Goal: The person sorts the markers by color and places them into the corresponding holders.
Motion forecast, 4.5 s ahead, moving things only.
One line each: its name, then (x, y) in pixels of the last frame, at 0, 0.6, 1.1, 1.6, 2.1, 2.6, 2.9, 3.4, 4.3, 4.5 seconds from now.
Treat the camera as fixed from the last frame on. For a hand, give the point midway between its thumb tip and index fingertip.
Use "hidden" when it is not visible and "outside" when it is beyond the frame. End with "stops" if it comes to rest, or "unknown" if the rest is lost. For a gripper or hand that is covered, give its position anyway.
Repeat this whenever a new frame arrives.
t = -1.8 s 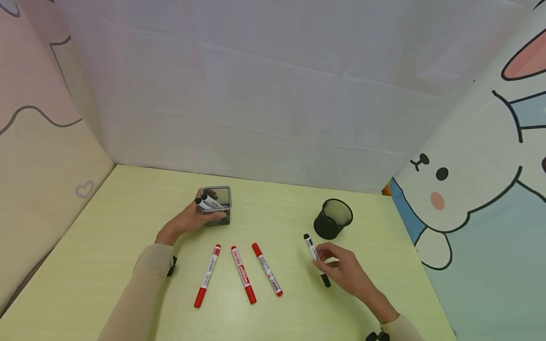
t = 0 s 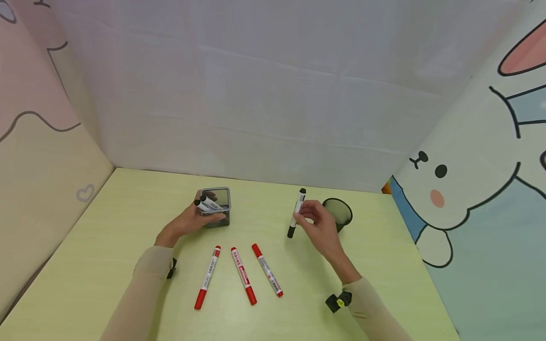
black-capped white marker: (296, 213) (286, 204) (276, 197) (268, 192) (255, 186) (240, 182) (231, 182) (221, 189) (211, 201) (212, 201)
right hand: (295, 212) (284, 203) (274, 196) (267, 190) (255, 185) (239, 181) (230, 181) (219, 187) (209, 199) (209, 200)

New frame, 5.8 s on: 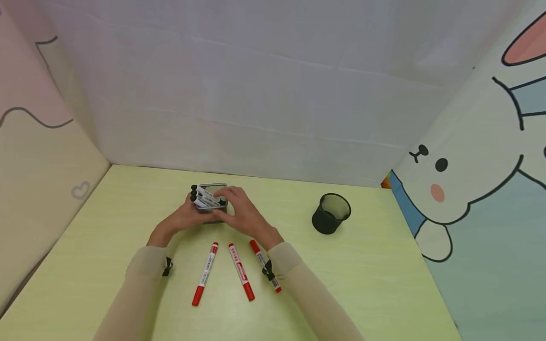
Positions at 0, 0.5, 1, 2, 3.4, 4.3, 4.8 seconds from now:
left hand: (216, 206) (200, 203) (195, 209) (194, 231) (208, 252) (208, 263) (207, 263)
right hand: (212, 205) (222, 208) (235, 210) (269, 207) (330, 201) (340, 208) (334, 211)

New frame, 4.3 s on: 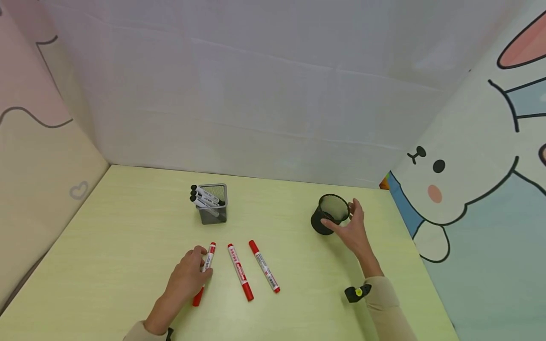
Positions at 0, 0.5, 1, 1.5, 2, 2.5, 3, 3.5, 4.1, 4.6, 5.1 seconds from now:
red-capped white marker: (205, 274) (204, 274) (205, 273) (207, 269) (212, 259) (223, 252) (232, 244) (242, 232) (259, 221) (271, 214) (280, 209)
left hand: (208, 263) (207, 263) (208, 261) (209, 257) (213, 249) (225, 241) (232, 234) (242, 223) (257, 212) (268, 206) (276, 201)
right hand: (339, 209) (333, 211) (328, 211) stops

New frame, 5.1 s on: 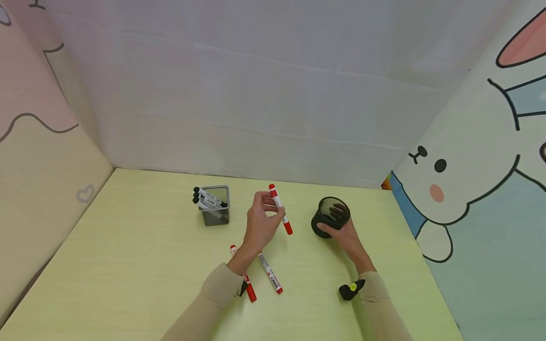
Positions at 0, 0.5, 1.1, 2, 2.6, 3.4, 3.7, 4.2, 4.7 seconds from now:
red-capped white marker: (281, 209) (291, 203) (303, 198) (316, 194) (322, 202) (325, 211) stops
left hand: (277, 202) (287, 196) (300, 191) (314, 190) (322, 199) (325, 209) (323, 208) (319, 208) (316, 211)

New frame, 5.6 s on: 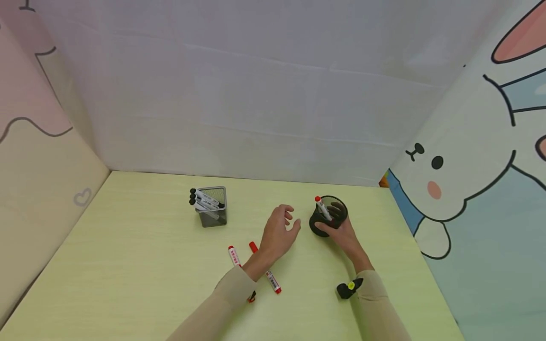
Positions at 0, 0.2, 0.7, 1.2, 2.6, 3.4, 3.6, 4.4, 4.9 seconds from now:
red-capped marker with red lettering: (241, 274) (241, 274) (241, 274) (241, 274) (241, 273) (238, 274) (239, 275) (238, 269) (244, 260)
left hand: (295, 216) (290, 219) (281, 225) (267, 232) (235, 253) (234, 259) (234, 260) (237, 255) (242, 247)

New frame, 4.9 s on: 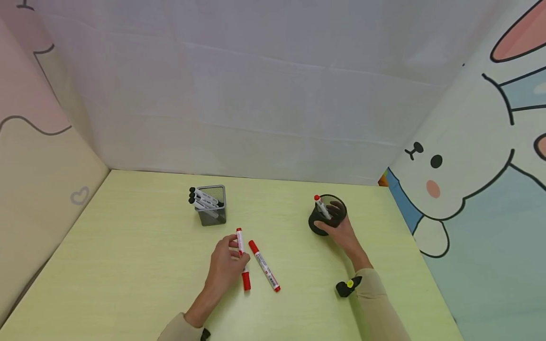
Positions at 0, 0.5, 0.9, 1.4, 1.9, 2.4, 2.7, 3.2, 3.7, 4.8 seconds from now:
red-capped marker with red lettering: (243, 259) (251, 251) (259, 243) (267, 232) (276, 222) (283, 214) (288, 208) (296, 199) (302, 194) (320, 201)
left hand: (241, 246) (248, 237) (254, 229) (263, 219) (271, 210) (278, 204) (283, 199) (290, 192) (296, 186) (314, 194)

